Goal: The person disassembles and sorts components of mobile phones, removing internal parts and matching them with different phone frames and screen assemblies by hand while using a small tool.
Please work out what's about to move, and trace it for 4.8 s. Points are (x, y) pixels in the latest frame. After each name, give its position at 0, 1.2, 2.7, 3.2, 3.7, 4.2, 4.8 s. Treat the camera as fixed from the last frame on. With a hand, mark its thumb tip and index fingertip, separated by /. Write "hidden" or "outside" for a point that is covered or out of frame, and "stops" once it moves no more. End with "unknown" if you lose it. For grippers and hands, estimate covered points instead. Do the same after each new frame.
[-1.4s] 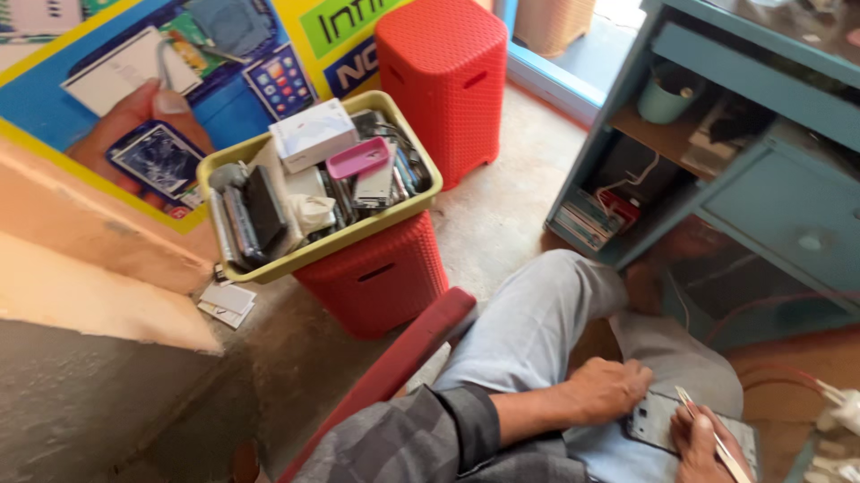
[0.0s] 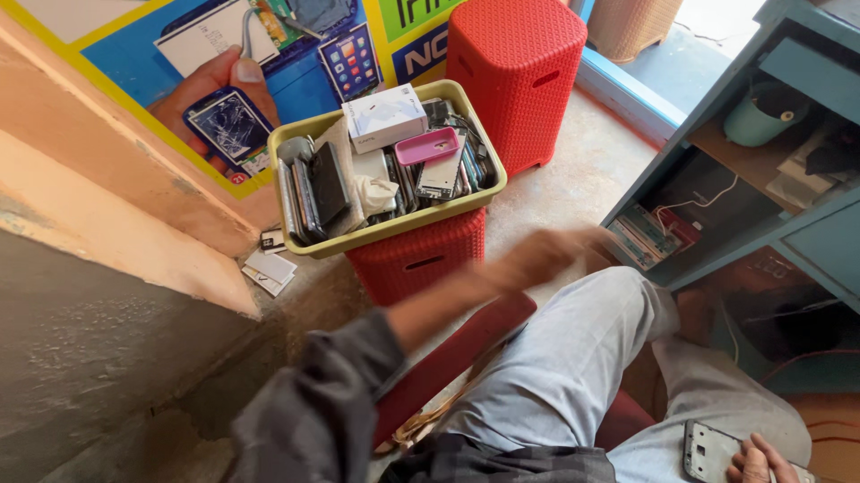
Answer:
grey phone mid-frame: (739, 459) (738, 463) (739, 477) (742, 473) (737, 473) (736, 469) (743, 472)
flat metal hand tool: (771, 475) outside outside outside outside outside outside
pink phone case: (426, 146) (427, 63) (457, 82) stops
shiny silver screen frame: (441, 169) (441, 169) (453, 146) (376, 111) (382, 140) (367, 144) (367, 144)
left hand: (588, 249)/(606, 236) (407, 93)/(404, 90) (468, 157)/(426, 113) (392, 127)/(340, 105) (373, 143)/(341, 103) (444, 179)/(427, 162) (433, 180)/(420, 165)
right hand: (751, 427)/(748, 421) (762, 447)/(758, 439) (761, 468)/(758, 457) (764, 468)/(761, 456) (766, 459)/(759, 451) (764, 454)/(757, 445) (770, 462)/(766, 455)

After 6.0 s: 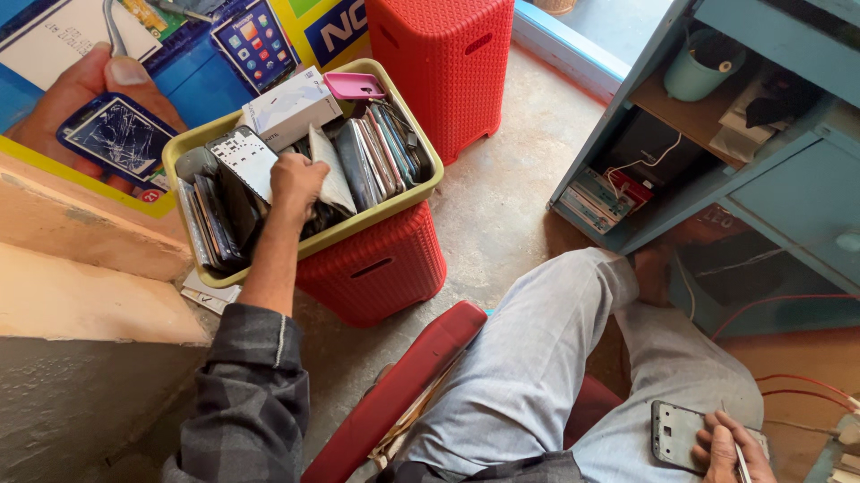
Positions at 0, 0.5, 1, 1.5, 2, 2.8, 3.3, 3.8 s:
grey phone mid-frame: (704, 439) (703, 438) (713, 438) (724, 420) (733, 437) (611, 327) (322, 171) (337, 197)
flat metal hand tool: (742, 462) (739, 459) (727, 454) (735, 444) (731, 453) (694, 426) (574, 409) (659, 430)
bubble wrap sleeve: (329, 172) (315, 133) (523, 237) (521, 395) (522, 403) (534, 407) (514, 407) (590, 394)
left hand: (326, 170)/(321, 180) (301, 148)/(306, 149) (486, 219)/(486, 228) (524, 363)/(511, 357) (517, 376)/(526, 360) (550, 312)/(553, 292) (318, 179)/(298, 167) (488, 277)/(489, 267)
right hand: (725, 430)/(720, 420) (722, 428)/(717, 419) (710, 423)/(712, 406) (725, 418)/(742, 413) (700, 424)/(742, 422) (671, 408)/(671, 392) (545, 411)/(557, 388) (633, 420)/(635, 402)

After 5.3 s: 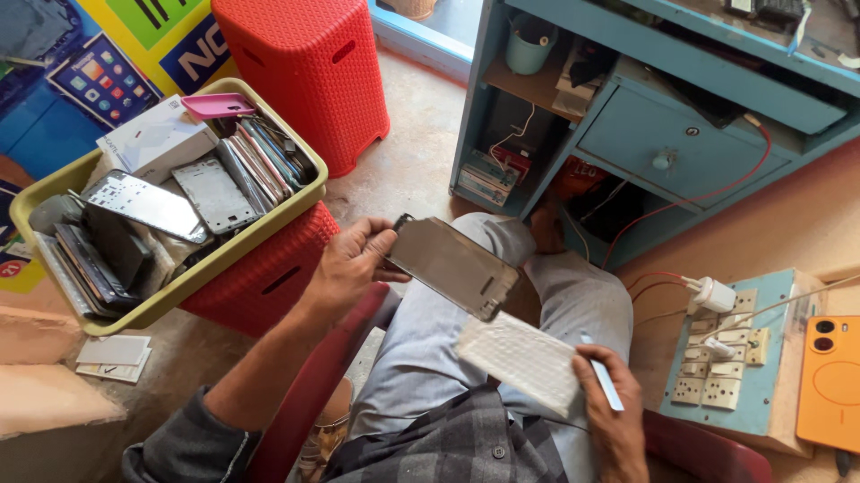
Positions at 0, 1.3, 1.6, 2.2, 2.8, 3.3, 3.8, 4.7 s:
flat metal hand tool: (603, 377) (522, 382) (524, 370) (479, 378) (522, 362) (517, 334) (501, 312) (558, 320)
bubble wrap sleeve: (520, 360) (494, 355) (494, 358) (439, 400) (418, 382) stops
screen assembly with orange ribbon cable: (451, 266) (428, 348) (432, 346) (431, 334) (474, 324) (446, 336) (453, 347) (461, 346)
small black plastic cover: hidden (424, 287) (426, 287) (427, 271) (480, 281) (453, 295) (467, 306) (536, 299)
phone motherboard: hidden (432, 359) (436, 356) (436, 346) (476, 335) (447, 347) (453, 358) (458, 361)
left hand: (389, 233)/(403, 236) (406, 269)/(429, 267) (408, 267)/(431, 265) (417, 260)/(431, 248) (442, 272)/(460, 253) (434, 336)/(444, 309) (441, 340)/(456, 310) (444, 340)/(460, 311)
right hand: (577, 359)/(575, 352) (502, 380)/(505, 364) (497, 377)/(523, 346) (461, 382)/(460, 347) (491, 353)/(485, 336) (488, 344)/(495, 314) (477, 332)/(484, 293) (550, 318)/(540, 293)

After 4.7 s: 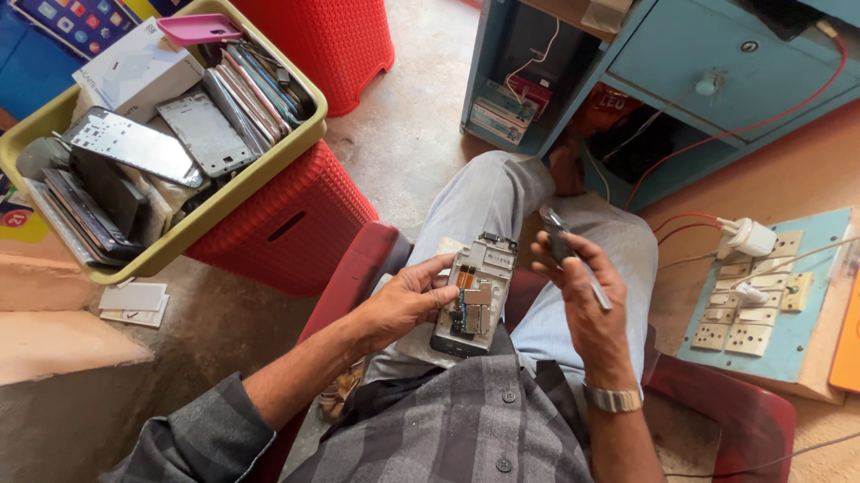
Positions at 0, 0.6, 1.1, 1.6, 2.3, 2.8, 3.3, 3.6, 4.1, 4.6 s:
flat metal hand tool: (580, 266) (649, 313) (650, 307) (531, 280) (521, 294) (518, 302) (525, 296) (526, 277) (532, 267) (537, 248)
screen assembly with orange ribbon cable: (474, 295) (477, 292) (478, 286) (483, 277) (478, 269) stops
small black plastic cover: (558, 243) (620, 298) stops
phone motherboard: (472, 310) (474, 307) (475, 300) (482, 293) (480, 281) (477, 281) (475, 280) (480, 277) (484, 277) (487, 287)
left hand: (457, 289)/(473, 259) (457, 288)/(472, 254) (457, 278)/(473, 250) (464, 262)/(482, 239) (456, 255)/(477, 239) (455, 254)/(474, 235) (451, 251)/(467, 232) (452, 256)/(467, 236) (456, 258)/(469, 238) (460, 265)/(472, 241)
right hand: (572, 264)/(561, 237) (612, 313)/(642, 295) (620, 305)/(631, 291) (489, 323)/(497, 272) (493, 307)/(492, 287) (498, 309)/(492, 288) (492, 301)/(494, 281) (470, 303)/(501, 261) (475, 302)/(507, 249) (475, 302)/(495, 262)

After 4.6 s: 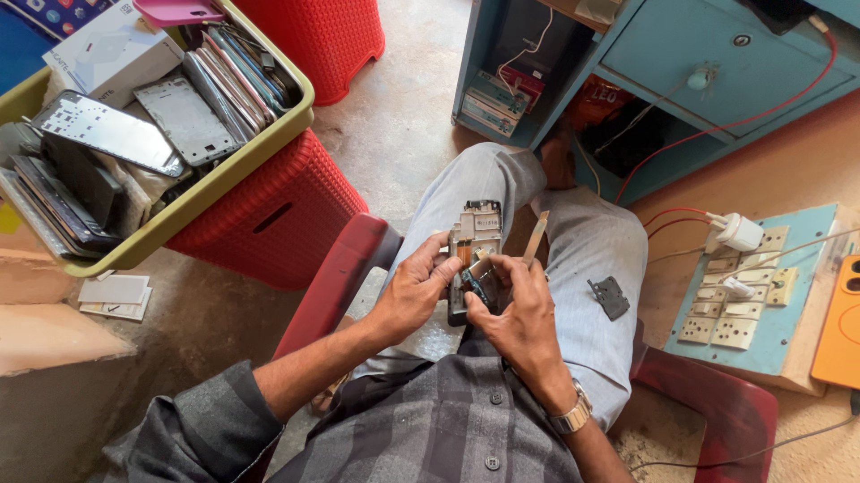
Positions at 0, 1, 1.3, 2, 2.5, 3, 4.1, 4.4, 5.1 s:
flat metal hand tool: (533, 244) (545, 281) (544, 286) (607, 277) (655, 303) (600, 260) (547, 263) (553, 265) (500, 260)
screen assembly with orange ribbon cable: (474, 262) (474, 269) (463, 275) (463, 274) (461, 278) (476, 298) (472, 306) (463, 296) (415, 244)
phone motherboard: (482, 283) (544, 273) (544, 275) (563, 296) (598, 316) (544, 296) (489, 280) (492, 279) (459, 293)
left hand: (456, 260)/(468, 236) (452, 256)/(470, 243) (445, 261)/(462, 248) (443, 256)/(460, 247) (440, 263)/(457, 253) (462, 286)/(474, 244) (467, 279)/(478, 293) (454, 263)/(468, 276) (388, 213)/(414, 227)
right hand: (470, 298)/(491, 258) (579, 268)/(537, 265) (580, 269)/(536, 268) (589, 291)/(571, 287) (623, 311)/(615, 306) (568, 281)/(558, 275) (490, 313)/(512, 258) (494, 310)/(515, 258) (458, 320)/(467, 275)

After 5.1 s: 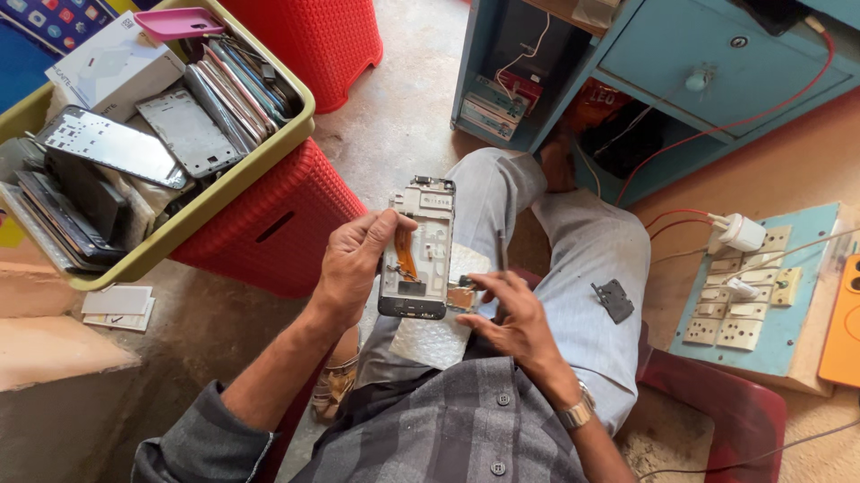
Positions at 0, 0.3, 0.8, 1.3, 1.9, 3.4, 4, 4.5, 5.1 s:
flat metal hand tool: (501, 262) (486, 268) (527, 274) (530, 295) (502, 273) (510, 277) (501, 263) (526, 251) (513, 262)
screen assembly with orange ribbon cable: (417, 248) (419, 250) (411, 240) (401, 230) (406, 234) (413, 233) (417, 238) stops
left hand: (389, 218)/(415, 231) (391, 221)/(416, 234) (374, 209)/(401, 224) (353, 201)/(385, 213) (364, 205)/(395, 218) (399, 231)/(407, 217) (402, 235)/(414, 222) (405, 239)/(407, 198) (406, 241)/(404, 189)
right hand: (460, 323)/(468, 277) (451, 324)/(456, 279) (483, 308)/(486, 274) (489, 302)/(488, 289) (467, 307)/(475, 263) (475, 293)/(484, 276) (466, 290)/(472, 278) (496, 273)/(495, 261) (464, 295)/(490, 260)

